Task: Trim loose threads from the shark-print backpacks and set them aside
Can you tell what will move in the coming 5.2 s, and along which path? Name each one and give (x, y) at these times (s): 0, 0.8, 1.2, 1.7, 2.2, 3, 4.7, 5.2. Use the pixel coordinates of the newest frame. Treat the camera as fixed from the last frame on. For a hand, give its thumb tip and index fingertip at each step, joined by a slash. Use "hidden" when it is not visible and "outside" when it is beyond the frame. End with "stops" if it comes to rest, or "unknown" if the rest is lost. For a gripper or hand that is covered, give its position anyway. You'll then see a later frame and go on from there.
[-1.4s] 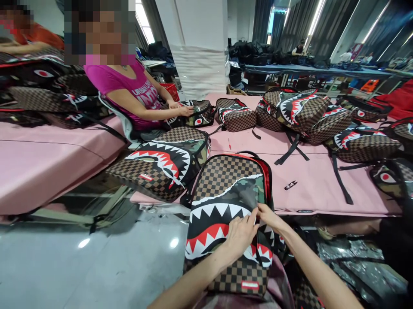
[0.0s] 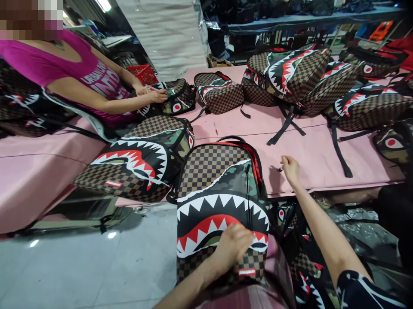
checkered shark-print backpack with red lining: (221, 213) (224, 212) (225, 212) (225, 213) (225, 210) (217, 227) (236, 220) (239, 217)
small black thread snips: (281, 168) (277, 192) (271, 198) (269, 198) (276, 195) (237, 255) (244, 195) (245, 192)
left hand: (252, 241)/(257, 238) (254, 191)/(254, 194) (254, 190)/(254, 195) (254, 190)/(254, 194) (255, 190)/(253, 195) (199, 266)/(196, 273) (200, 202)/(204, 197) (211, 205)/(218, 199)
right hand: (280, 159)/(279, 160) (279, 196)/(275, 193) (268, 200)/(266, 197) (267, 199)/(265, 196) (274, 196)/(272, 195) (246, 240)/(229, 239) (249, 195)/(249, 195) (252, 193)/(251, 193)

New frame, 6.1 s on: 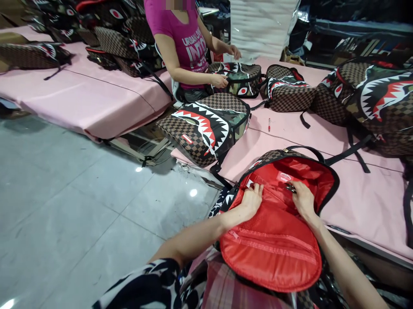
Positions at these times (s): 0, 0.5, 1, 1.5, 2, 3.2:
checkered shark-print backpack with red lining: (277, 216) (277, 214) (278, 214) (278, 215) (277, 216) (268, 214)
small black thread snips: (290, 188) (265, 179) (265, 180) (264, 180) (273, 177) (293, 208)
left hand: (256, 194)/(262, 185) (256, 196)/(262, 185) (256, 196)/(262, 185) (256, 196)/(262, 185) (256, 197)/(262, 185) (266, 161)/(269, 161)
right hand: (291, 189)/(287, 182) (267, 181)/(267, 180) (266, 181)/(265, 179) (265, 181)/(265, 179) (270, 177)/(269, 176) (302, 211)/(293, 197)

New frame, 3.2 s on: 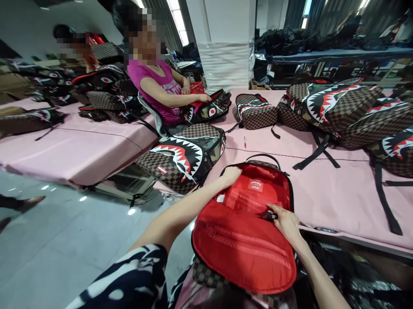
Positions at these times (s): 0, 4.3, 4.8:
checkered shark-print backpack with red lining: (247, 227) hidden (293, 235)

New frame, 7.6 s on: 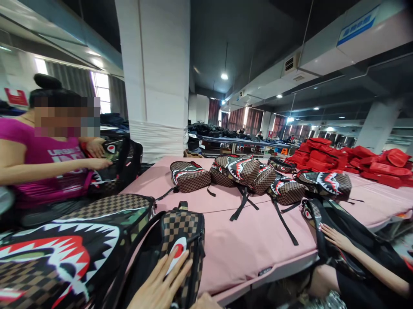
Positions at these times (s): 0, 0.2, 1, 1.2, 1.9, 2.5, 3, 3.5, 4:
checkered shark-print backpack with red lining: (171, 257) (163, 272) outside outside (167, 291) (175, 280) stops
left hand: (161, 301)/(191, 265) (154, 303)/(187, 265) outside outside outside outside outside outside outside

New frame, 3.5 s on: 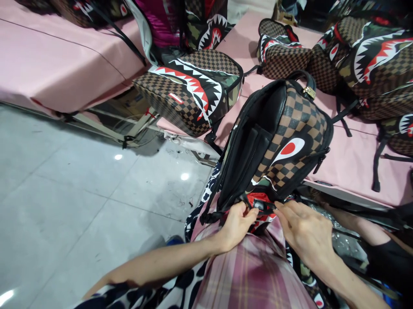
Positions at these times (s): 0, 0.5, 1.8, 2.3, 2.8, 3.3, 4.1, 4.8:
checkered shark-print backpack with red lining: (276, 151) (276, 151) (275, 151) (276, 151) (274, 152) (275, 151) (274, 155) (270, 166)
small black thread snips: (270, 207) (263, 205) (270, 200) (271, 203) (272, 202) (256, 203) (314, 204) (299, 203)
left hand: (260, 209)/(261, 211) (260, 208)/(261, 210) (263, 207)/(264, 210) (264, 207)/(263, 211) (262, 208)/(262, 209) (257, 209)/(257, 216) (264, 205)/(261, 210) (288, 184)/(289, 179)
right hand: (280, 208)/(276, 203) (271, 209)/(267, 205) (277, 205)/(273, 201) (280, 206)/(277, 200) (282, 207)/(277, 200) (268, 202)/(257, 197) (324, 213)/(313, 194) (290, 199)/(293, 204)

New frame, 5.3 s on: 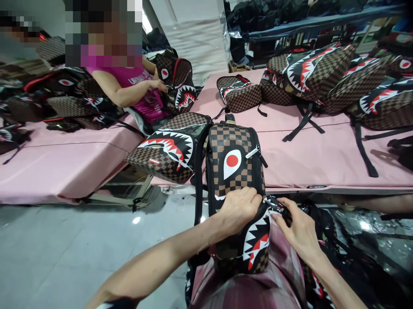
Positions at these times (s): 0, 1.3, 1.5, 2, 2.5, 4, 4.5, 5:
checkered shark-print backpack with red lining: (237, 196) (237, 198) (229, 203) (217, 206) (244, 213) hidden hidden (236, 178)
small black thread snips: (276, 207) (284, 198) (266, 196) (264, 199) hidden hidden hidden hidden
left hand: (256, 202)/(256, 202) (245, 213)/(243, 203) (224, 208)/(214, 193) (172, 206)/(182, 206) unknown
right hand: (274, 214)/(276, 200) (277, 199)/(275, 199) (261, 197)/(259, 199) (259, 199)/(256, 198) (239, 247)/(229, 247) unknown

